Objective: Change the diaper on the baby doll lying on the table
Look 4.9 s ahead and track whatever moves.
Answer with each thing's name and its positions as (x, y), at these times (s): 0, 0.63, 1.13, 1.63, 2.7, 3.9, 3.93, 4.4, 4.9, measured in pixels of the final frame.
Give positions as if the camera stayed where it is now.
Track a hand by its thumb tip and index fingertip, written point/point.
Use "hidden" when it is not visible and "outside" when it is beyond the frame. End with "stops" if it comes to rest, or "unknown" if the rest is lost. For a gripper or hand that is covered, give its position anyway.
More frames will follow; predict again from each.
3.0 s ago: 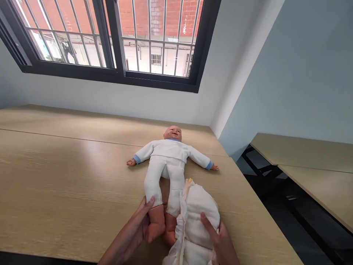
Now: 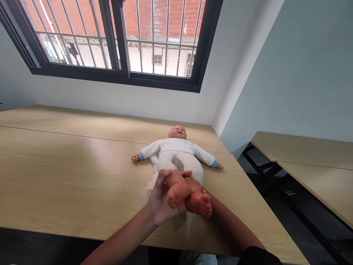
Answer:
baby doll in white outfit: (176, 152) (177, 156) (177, 158) (176, 160) (175, 160) (174, 156) stops
white diaper with colorful waistband: hidden hidden (172, 189) (172, 189) (166, 175) (174, 162) (175, 162) (173, 163) (169, 159)
left hand: (172, 169)/(189, 173) (175, 196)/(188, 195) (162, 196)/(178, 196) (148, 192)/(151, 195) (148, 194)/(148, 188) (190, 202)/(196, 184) (192, 199)/(198, 182) (191, 184)/(201, 169) (183, 171)/(193, 167)

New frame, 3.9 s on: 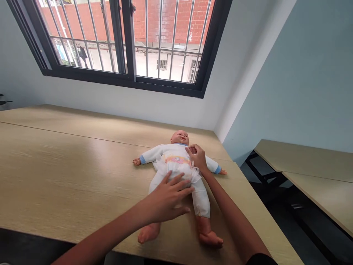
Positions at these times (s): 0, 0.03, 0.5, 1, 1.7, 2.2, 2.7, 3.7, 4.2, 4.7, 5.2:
white diaper with colorful waistband: (176, 169) (177, 169) (175, 169) (171, 165) (170, 165) (170, 168) (170, 168) (170, 170) (170, 169) (172, 171) (172, 172)
left hand: (192, 213)/(198, 193) (193, 209)/(200, 190) (192, 192)/(203, 176) (185, 178)/(195, 174) (185, 183)/(196, 174) (182, 187)/(190, 180) (182, 187)/(190, 180) (180, 191)/(195, 184) (187, 188)/(200, 178) (185, 192)/(197, 188) (185, 194)/(201, 186)
right hand: (186, 148)/(188, 151) (188, 148)/(190, 151) (196, 178)/(196, 177) (194, 170)/(188, 171) (186, 178)/(188, 169) (201, 170)/(201, 163) (198, 181)/(197, 180) (193, 176)/(191, 169) (192, 179)/(188, 173) (191, 177)/(189, 173) (201, 180)/(201, 171)

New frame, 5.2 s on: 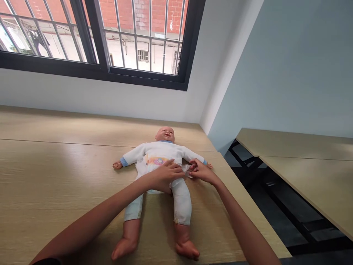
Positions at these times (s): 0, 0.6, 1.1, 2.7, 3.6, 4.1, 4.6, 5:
left hand: (172, 193)/(188, 182) (178, 177)/(181, 161) (176, 178)/(179, 157) unknown
right hand: (189, 174)/(189, 165) (179, 162)/(186, 151) (176, 160)/(179, 156) (173, 167)/(169, 169) stops

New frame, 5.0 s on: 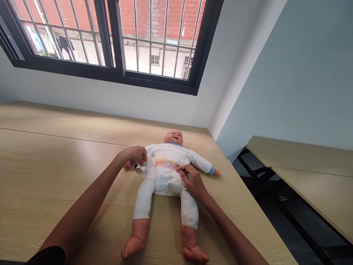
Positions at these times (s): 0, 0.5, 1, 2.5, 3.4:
left hand: (142, 168)/(144, 164) (138, 167)/(138, 165) (140, 158)/(134, 159) (159, 148)/(155, 152) (164, 151)/(161, 157)
right hand: (180, 171)/(177, 173) (180, 171)/(177, 173) (168, 166)/(163, 161) (191, 157)/(189, 153) (189, 157)/(187, 162)

